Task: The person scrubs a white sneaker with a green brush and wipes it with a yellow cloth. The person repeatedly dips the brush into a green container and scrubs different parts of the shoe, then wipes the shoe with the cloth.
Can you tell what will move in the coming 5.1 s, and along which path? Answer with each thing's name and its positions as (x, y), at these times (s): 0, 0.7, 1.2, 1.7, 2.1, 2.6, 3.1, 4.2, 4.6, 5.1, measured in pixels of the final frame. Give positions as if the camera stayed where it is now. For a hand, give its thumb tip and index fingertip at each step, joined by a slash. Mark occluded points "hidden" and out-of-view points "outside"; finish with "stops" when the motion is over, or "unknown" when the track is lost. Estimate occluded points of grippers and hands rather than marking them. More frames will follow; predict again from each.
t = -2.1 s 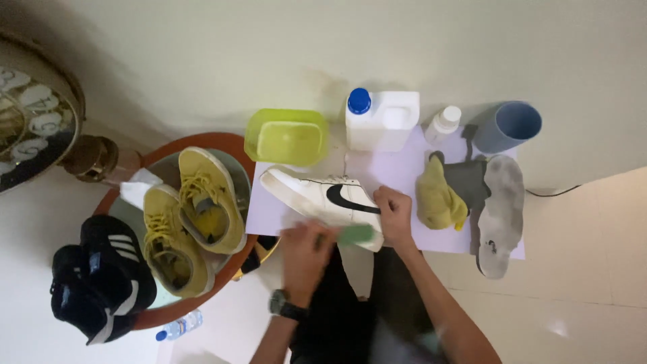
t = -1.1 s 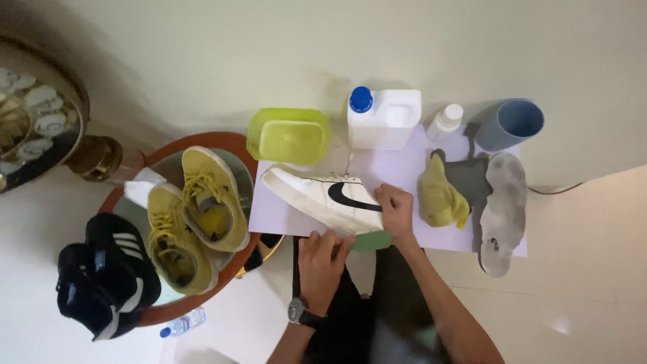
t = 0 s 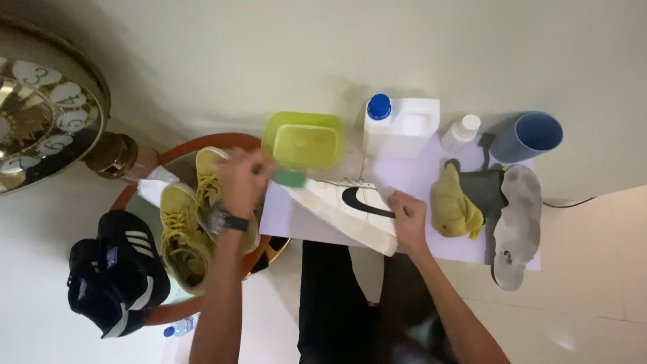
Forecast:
white sneaker with black swoosh: (344, 209) (342, 212) (345, 209) (347, 209) (343, 209) (345, 211) (347, 214) (342, 211) (346, 204) (387, 238)
green brush: (284, 176) (272, 171) (320, 207) (290, 186) (270, 174) (304, 195) (319, 208) (351, 230) (322, 213) (361, 263)
left hand: (273, 165)/(266, 168) (266, 155)/(257, 162) (308, 181)/(301, 180) (276, 171)/(267, 182) (269, 161)/(262, 168) (292, 179)/(286, 187) (303, 195)/(301, 193) (332, 221)/(329, 235) (310, 220)/(308, 240) (353, 253)/(342, 257)
right hand: (391, 194)/(396, 219) (391, 196)/(396, 220) (390, 196)/(394, 220) (391, 196)/(396, 219) (393, 194)/(397, 218) (391, 195)/(397, 221) (391, 195)/(399, 222) (393, 194)/(398, 219) (396, 198)/(409, 217) (409, 178)/(431, 212)

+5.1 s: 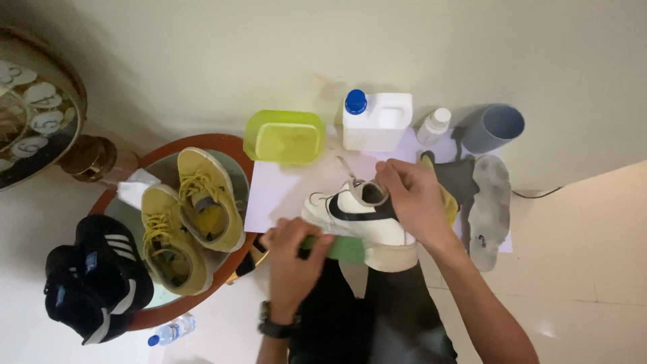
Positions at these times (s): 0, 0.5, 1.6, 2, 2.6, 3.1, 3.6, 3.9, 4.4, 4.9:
white sneaker with black swoosh: (362, 220) (356, 219) (356, 220) (357, 211) (358, 220) (351, 212) (355, 217) (354, 218) (355, 218) (349, 212)
green brush: (340, 248) (381, 253) (332, 249) (331, 233) (321, 231) (339, 229) (341, 235) (365, 249) (298, 218) (355, 232)
left hand: (331, 238)/(322, 243) (362, 237)/(346, 242) (332, 238)/(320, 251) (323, 232)/(322, 242) (315, 227)/(318, 235) (320, 226)/(315, 237) (327, 227)/(322, 234) (340, 229)/(333, 239) (297, 226)/(298, 226) (327, 238)/(326, 243)
right hand: (380, 163)/(402, 194) (376, 150)/(391, 187) (378, 147)/(394, 183) (384, 144)/(401, 179) (396, 151)/(404, 184) (392, 153)/(390, 192) (396, 156)/(394, 188) (394, 153)/(398, 187) (394, 157)/(407, 187) (388, 160)/(400, 191)

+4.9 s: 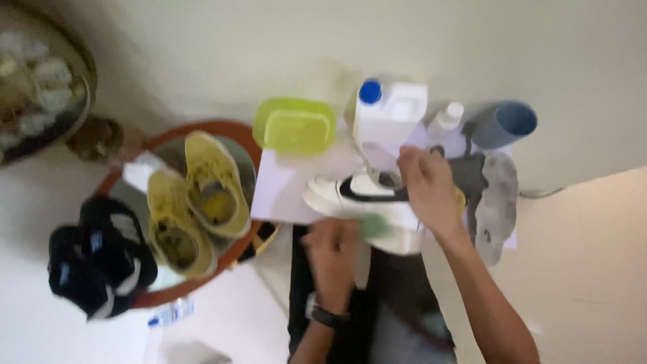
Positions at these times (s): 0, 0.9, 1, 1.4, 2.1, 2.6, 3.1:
white sneaker with black swoosh: (366, 206) (374, 214) (371, 222) stops
green brush: (367, 227) (319, 212) (316, 216) (331, 218) (329, 221) (363, 248) (305, 212)
left hand: (339, 232)/(338, 237) (320, 223)/(316, 224) (311, 219)/(309, 223) (320, 228)/(314, 228) (317, 231)/(316, 235) (345, 243)/(340, 248) (306, 226)/(306, 226)
right hand: (410, 156)/(418, 188) (418, 163)/(429, 193) (415, 163)/(425, 191) (412, 175)/(399, 196) (411, 170)/(419, 196) (416, 166)/(427, 196) (412, 171)/(412, 199)

